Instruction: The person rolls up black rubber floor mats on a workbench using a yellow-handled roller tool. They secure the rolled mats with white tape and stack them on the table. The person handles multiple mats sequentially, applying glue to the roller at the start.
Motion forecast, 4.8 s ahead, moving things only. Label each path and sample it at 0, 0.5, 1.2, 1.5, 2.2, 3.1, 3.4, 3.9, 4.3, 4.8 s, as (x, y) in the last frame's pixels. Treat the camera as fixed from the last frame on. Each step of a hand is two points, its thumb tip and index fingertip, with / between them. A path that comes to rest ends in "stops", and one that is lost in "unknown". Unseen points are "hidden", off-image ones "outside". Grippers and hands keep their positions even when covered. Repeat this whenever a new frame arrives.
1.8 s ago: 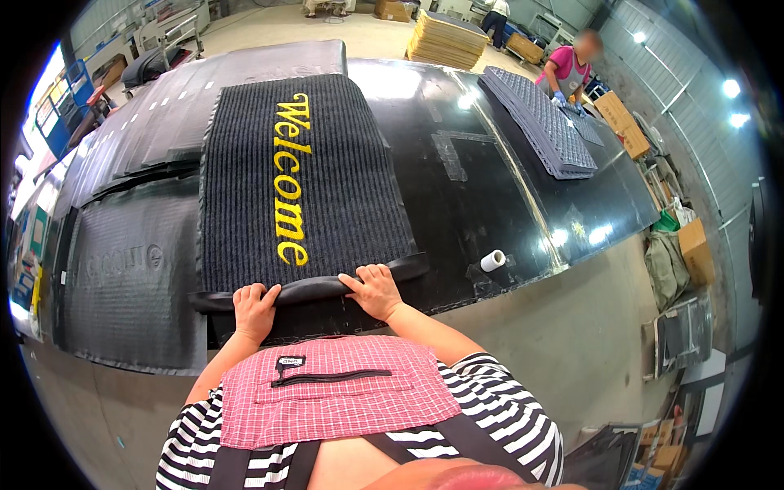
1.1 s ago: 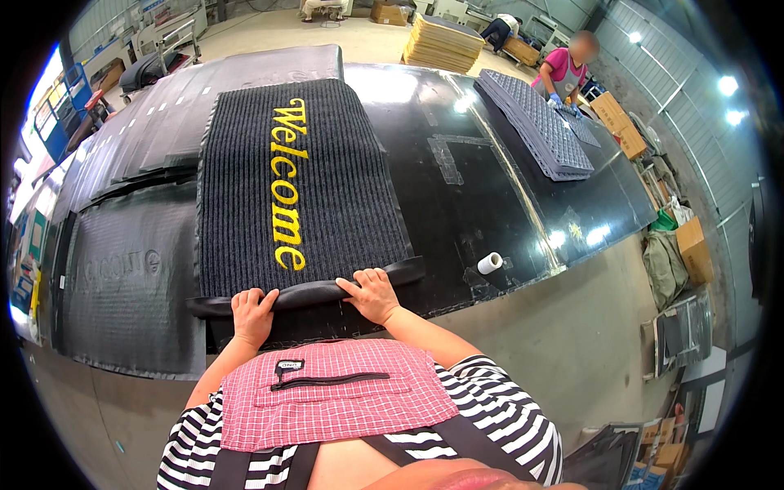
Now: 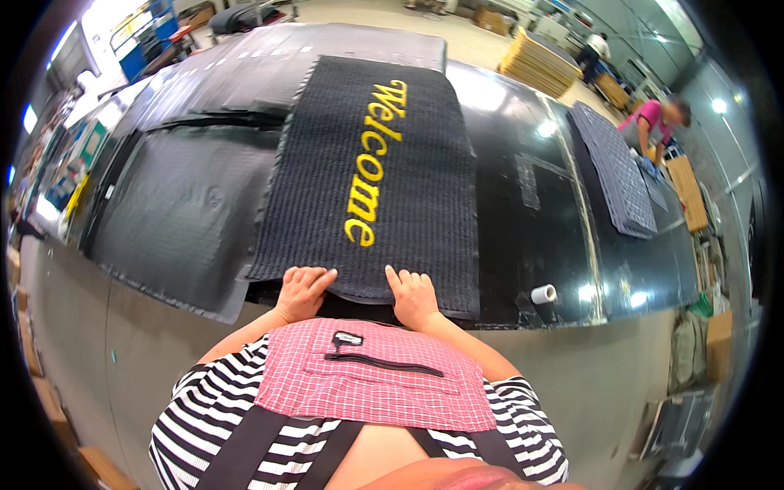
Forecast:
black ribbed Welcome mat: (371, 174) (367, 167) (431, 39) (465, 93) (427, 186) (427, 226) (424, 235) stops
left hand: (321, 295)/(334, 275) (283, 245)/(298, 243) unknown
right hand: (397, 292)/(390, 269) (402, 274)/(401, 271) (357, 92)/(394, 19) (363, 195)/(375, 166) (460, 305)/(452, 304) (443, 310)/(450, 285) (440, 322)/(445, 299) (439, 324)/(442, 306) (438, 323)/(442, 307) (440, 305)/(446, 304)

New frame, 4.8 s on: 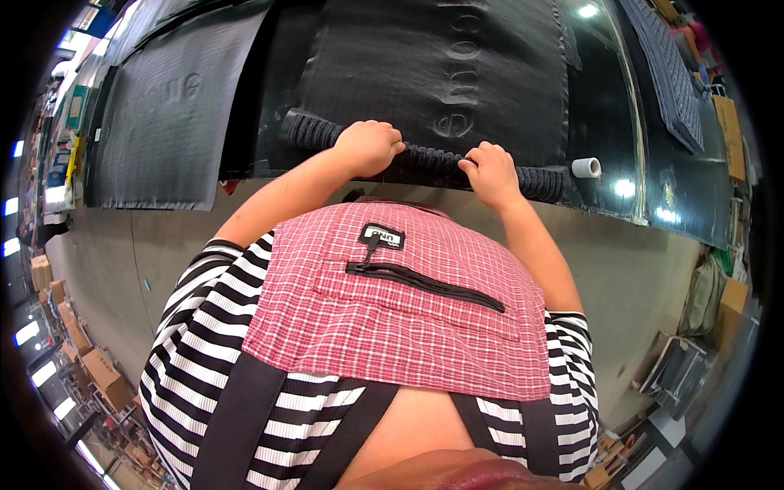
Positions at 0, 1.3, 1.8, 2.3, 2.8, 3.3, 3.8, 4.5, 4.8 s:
black ribbed Welcome mat: (439, 80) (439, 67) (439, 63) (445, 66) (442, 72) (440, 74) (447, 59) (431, 52) (442, 40)
left hand: (399, 149)/(391, 148) (380, 145)/(369, 134) (368, 135)/(350, 137) (366, 129)/(336, 129) (363, 123)/(341, 131) (358, 155)/(356, 129) (369, 106)/(366, 100) (395, 113)/(378, 92) (410, 69)/(390, 66)
right hand: (460, 162)/(468, 162) (491, 160)/(508, 170) (507, 174)/(516, 172) (503, 162)/(525, 177) (503, 165)/(525, 174) (496, 195)/(513, 171) (516, 146)/(529, 144) (508, 143)/(526, 142) (520, 108)/(538, 114)

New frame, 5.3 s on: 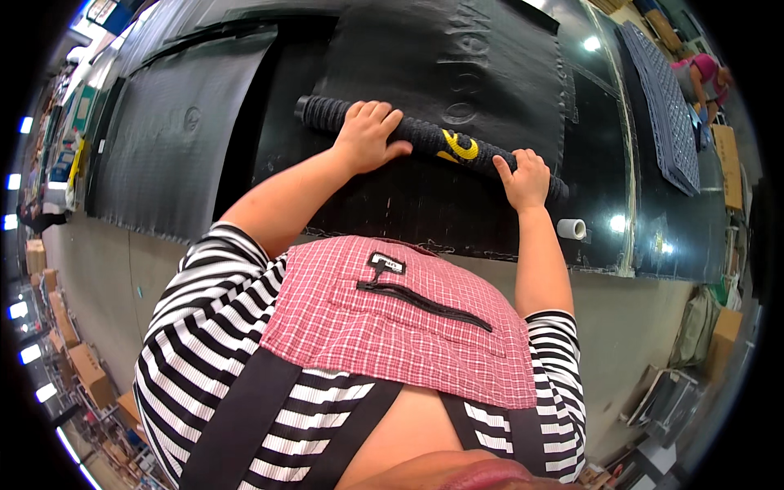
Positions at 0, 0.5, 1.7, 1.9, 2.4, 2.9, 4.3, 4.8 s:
black ribbed Welcome mat: (447, 92) (412, 145) (436, 93) (413, 136) (395, 161) (397, 181) (427, 120) (430, 193)
left hand: (411, 133)/(396, 112) (371, 223)/(359, 190) (414, 115)/(391, 107) (400, 161)/(383, 155) (307, 173)/(288, 166) (280, 190)/(269, 181) (404, 147)/(410, 108) (396, 216)/(426, 170)
right hand: (496, 156)/(515, 157) (458, 249)/(481, 224) (448, 164)/(470, 130) (444, 207)/(458, 177) (462, 239)/(470, 201) (532, 237)/(537, 234) (453, 159)/(454, 114) (443, 222)/(442, 176)

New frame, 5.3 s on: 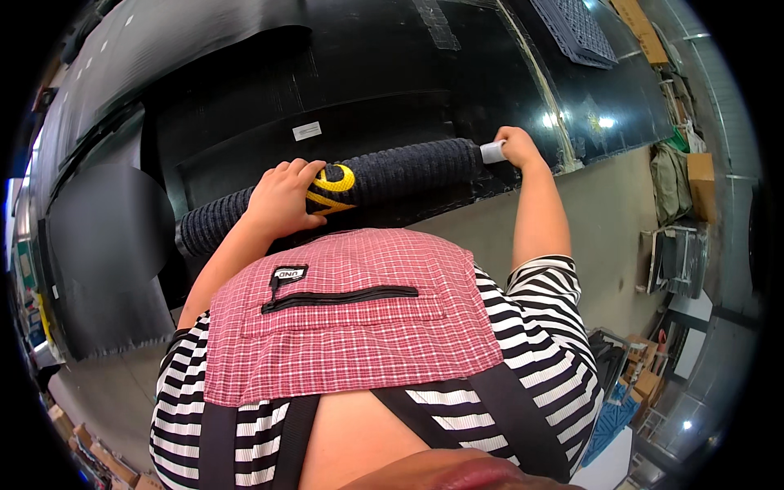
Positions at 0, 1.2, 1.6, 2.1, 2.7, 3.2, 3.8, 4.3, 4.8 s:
black ribbed Welcome mat: (331, 181) (313, 190) (314, 191) (315, 191) (313, 198) (322, 195) stops
small white roll of wrapping tape: (495, 152) (342, 153) (342, 157) (335, 171) (340, 198) (339, 213) (339, 230) (335, 232) (333, 228)
left hand: (319, 218)/(320, 165) (322, 153)/(320, 151) (330, 160)/(336, 150) (340, 154)/(336, 149) (345, 158)/(346, 162) (329, 153)/(334, 150) (332, 151)/(327, 142) (297, 133)/(292, 135) (325, 170)/(334, 171)
right hand: (502, 144)/(496, 136) (336, 150)/(339, 155) (330, 151)/(335, 149) (319, 169)/(309, 145) (322, 190)/(347, 103) (322, 199)/(333, 118) (328, 223)/(321, 178) (327, 219)/(317, 180) (321, 225)/(318, 182)

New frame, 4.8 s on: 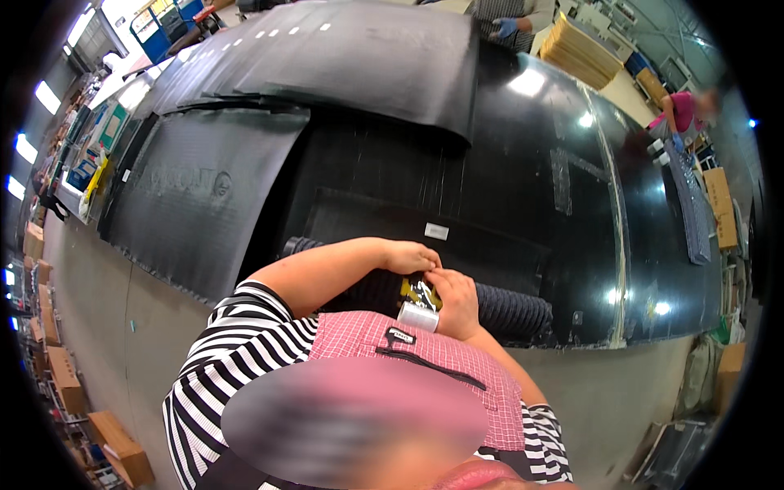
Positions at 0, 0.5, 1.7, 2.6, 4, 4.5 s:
black ribbed Welcome mat: (420, 289) (417, 284) (419, 254) (434, 205) (438, 216) (440, 214)
small white roll of wrapping tape: (419, 317) (421, 312) (454, 189) (447, 189) (461, 218) (457, 197)
left hand: (435, 269)/(438, 273) (433, 260)/(439, 258) (406, 270)/(414, 230) (420, 202)/(427, 182) (411, 235)/(431, 199) (420, 202)/(423, 197)
right hand: (413, 309)/(429, 276) (418, 302)/(436, 279) (451, 186)/(443, 189) (450, 188)/(443, 185) (454, 214)/(448, 205) (451, 196)/(444, 193)

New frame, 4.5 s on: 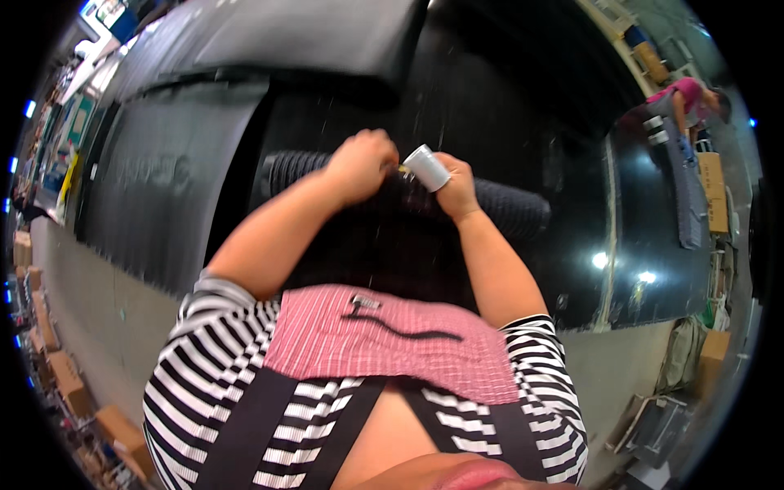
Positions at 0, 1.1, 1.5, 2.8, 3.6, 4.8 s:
black ribbed Welcome mat: (408, 187) (404, 226) (407, 188) (432, 234) (435, 192) (421, 203)
small white roll of wrapping tape: (428, 168) (420, 258) (433, 180) (446, 270) (462, 214) (238, 252)
black ribbed Welcome mat: (159, 181) (159, 181) (159, 181) (159, 181) (159, 181) (157, 214)
left hand: (385, 175)/(389, 169) (384, 240)/(390, 208) (398, 168)/(399, 161) (412, 270)/(401, 221) (292, 254)/(288, 239) (195, 322)/(198, 302)
right hand: (420, 167)/(412, 163) (411, 253)/(407, 234) (429, 179)/(418, 173) (431, 277)/(430, 255) (464, 208)/(454, 201) (237, 246)/(236, 243)

